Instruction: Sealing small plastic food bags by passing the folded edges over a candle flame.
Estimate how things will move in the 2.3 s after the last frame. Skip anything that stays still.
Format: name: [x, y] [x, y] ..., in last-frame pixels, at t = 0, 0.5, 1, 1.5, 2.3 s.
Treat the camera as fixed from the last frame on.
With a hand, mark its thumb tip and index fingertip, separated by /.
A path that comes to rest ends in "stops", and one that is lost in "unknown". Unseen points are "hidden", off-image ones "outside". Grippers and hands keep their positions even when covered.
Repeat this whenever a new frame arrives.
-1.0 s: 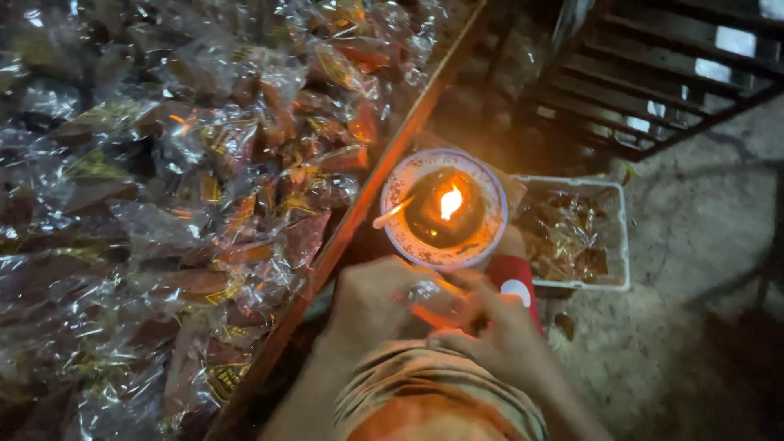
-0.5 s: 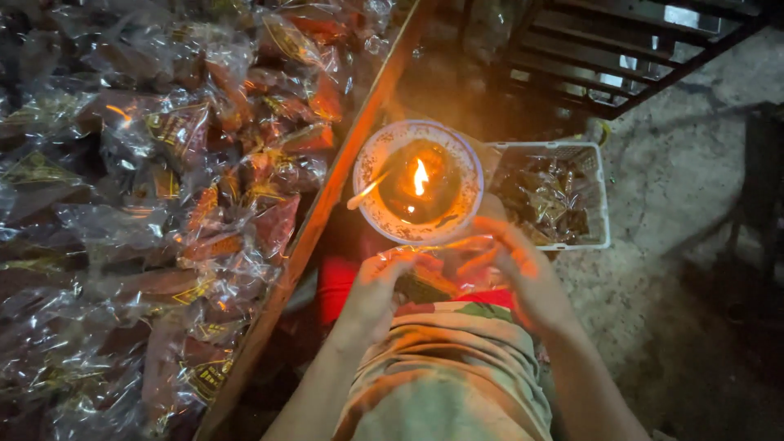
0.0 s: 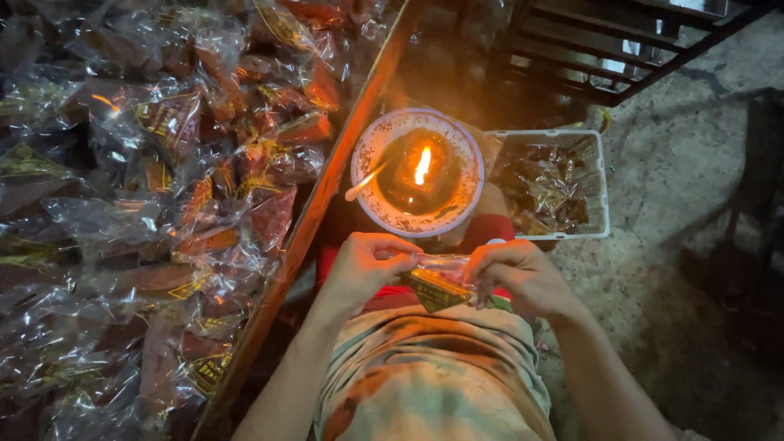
small clear plastic food bag with yellow label: [441, 282] [452, 262] [422, 227] [441, 259] [551, 216]
left hand: [418, 263]/[422, 252] [454, 283]/[447, 247] [428, 218]/[429, 227] [457, 248]/[448, 242] [284, 172]/[270, 147]
right hand: [471, 277]/[469, 287] [480, 258]/[468, 252] [511, 241]/[491, 229] [447, 228]/[448, 234] [543, 242]/[540, 246]

